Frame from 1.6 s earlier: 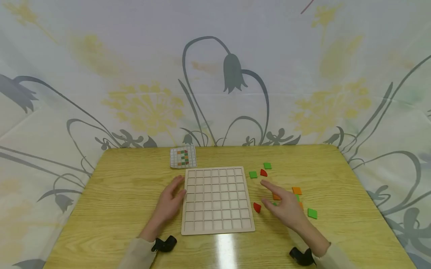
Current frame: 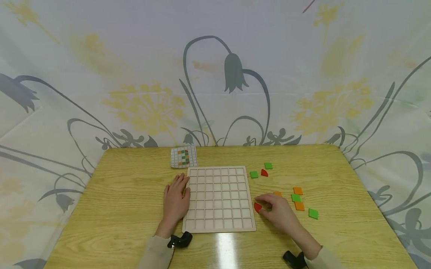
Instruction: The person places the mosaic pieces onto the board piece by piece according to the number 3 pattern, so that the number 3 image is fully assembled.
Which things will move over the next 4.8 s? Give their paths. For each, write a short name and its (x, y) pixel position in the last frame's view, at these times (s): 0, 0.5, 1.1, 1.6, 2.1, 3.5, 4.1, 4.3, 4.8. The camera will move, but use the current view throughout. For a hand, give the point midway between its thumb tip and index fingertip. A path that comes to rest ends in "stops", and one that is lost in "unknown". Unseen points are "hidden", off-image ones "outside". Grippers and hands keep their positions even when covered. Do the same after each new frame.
red quarter-circle mosaic tile: (257, 207) (257, 207) (258, 205) (258, 201) (256, 196) (235, 175) (226, 177) stops
right hand: (258, 204) (256, 205) (257, 204) (257, 202) (254, 196) (231, 176) (227, 174) (226, 175) (225, 178)

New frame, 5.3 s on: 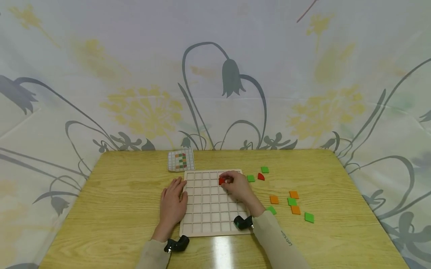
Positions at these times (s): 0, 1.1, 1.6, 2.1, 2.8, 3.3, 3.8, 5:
right hand: (222, 181) (225, 179) (227, 178) (234, 177) (252, 177) (254, 176) (253, 177) (250, 179)

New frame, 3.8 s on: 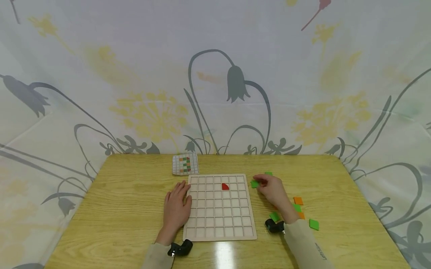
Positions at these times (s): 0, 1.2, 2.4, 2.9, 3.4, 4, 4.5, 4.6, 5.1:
green square mosaic tile: (255, 184) (253, 184) (245, 184) (235, 184) (225, 185) (219, 186) stops
right hand: (257, 182) (254, 183) (245, 183) (234, 184) (225, 185) (219, 187) stops

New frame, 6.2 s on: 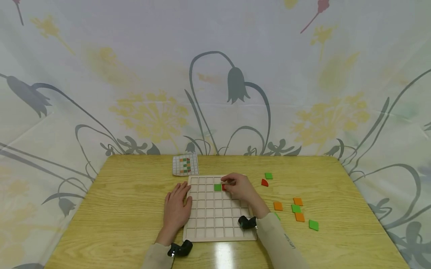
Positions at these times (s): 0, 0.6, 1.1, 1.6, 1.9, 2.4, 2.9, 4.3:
orange square mosaic tile: (278, 206) (278, 206) (278, 206) (278, 206) (278, 206) (278, 206) (278, 205) (249, 189)
right hand: (225, 183) (238, 185) (258, 193) (272, 201) (274, 203) (276, 204) (276, 203) (247, 189)

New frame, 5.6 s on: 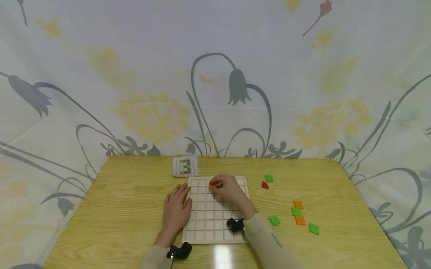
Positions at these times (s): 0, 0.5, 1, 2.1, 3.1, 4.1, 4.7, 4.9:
right hand: (212, 186) (210, 188) (210, 188) (216, 182) (248, 185) (270, 214) (270, 218) (269, 218)

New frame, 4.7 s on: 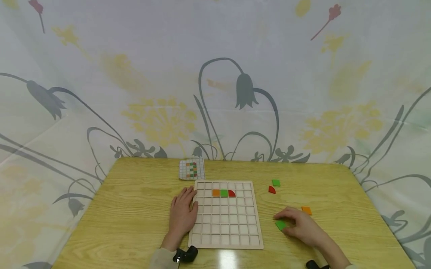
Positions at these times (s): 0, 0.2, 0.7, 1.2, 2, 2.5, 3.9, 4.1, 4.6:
green square mosaic tile: (281, 225) (281, 224) (281, 224) (280, 223) (269, 214) (255, 205) (234, 202) stops
right hand: (277, 223) (276, 223) (276, 223) (276, 222) (266, 212) (252, 205) (232, 201) (233, 201) (236, 203)

